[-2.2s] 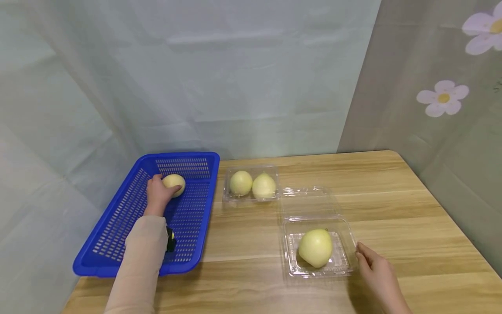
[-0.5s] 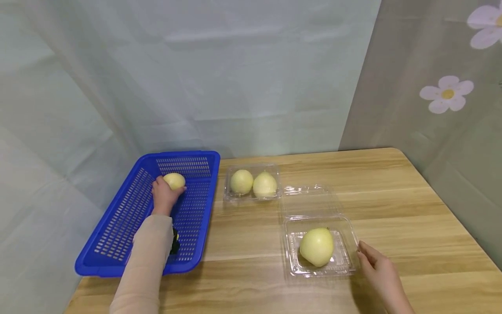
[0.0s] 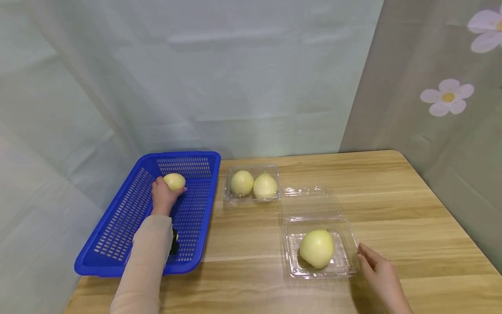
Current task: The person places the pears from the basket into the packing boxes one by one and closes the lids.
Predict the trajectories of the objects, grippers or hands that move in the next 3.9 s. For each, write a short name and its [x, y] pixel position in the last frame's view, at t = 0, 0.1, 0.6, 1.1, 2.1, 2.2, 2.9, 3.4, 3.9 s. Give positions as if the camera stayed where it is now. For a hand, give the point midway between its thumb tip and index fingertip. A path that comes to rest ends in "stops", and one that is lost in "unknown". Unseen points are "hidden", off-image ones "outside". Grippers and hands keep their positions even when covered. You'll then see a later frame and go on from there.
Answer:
small pale yellow pear: [173, 183] [173, 184] [175, 183] [174, 182] [173, 175] [172, 174] [174, 170] [174, 165] hidden
left hand: [163, 185] [163, 185] [164, 185] [163, 185] [161, 177] [161, 176] [163, 173] [164, 168] unknown

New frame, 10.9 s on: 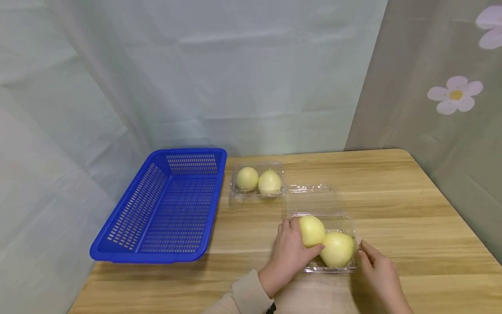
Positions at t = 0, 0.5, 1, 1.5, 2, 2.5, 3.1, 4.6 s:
left hand: [301, 233] [303, 236] [301, 236] [301, 239] [301, 241] [301, 239] [285, 218] [278, 208]
right hand: [354, 247] [355, 248] [355, 247] [356, 248] [355, 248] [355, 248] [357, 243] [347, 208]

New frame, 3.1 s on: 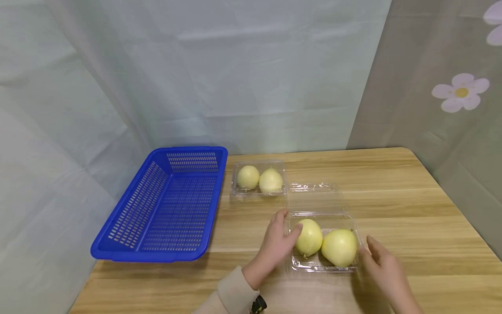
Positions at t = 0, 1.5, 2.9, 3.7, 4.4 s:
left hand: [286, 217] [279, 207] [279, 202] [278, 195] [276, 190]
right hand: [358, 242] [349, 207] [355, 205] [361, 199] [363, 194]

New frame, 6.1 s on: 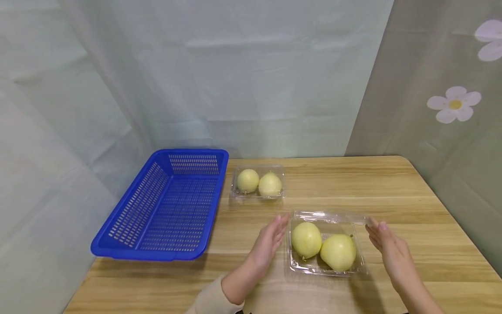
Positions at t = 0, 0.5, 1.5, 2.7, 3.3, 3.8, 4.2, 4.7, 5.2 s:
left hand: [276, 215] [274, 225] [280, 249] [285, 257] [287, 263] [288, 266] [289, 267] [289, 268] [289, 261]
right hand: [367, 221] [365, 232] [360, 250] [356, 265] [354, 269] [353, 270] [354, 272] [353, 272] [352, 264]

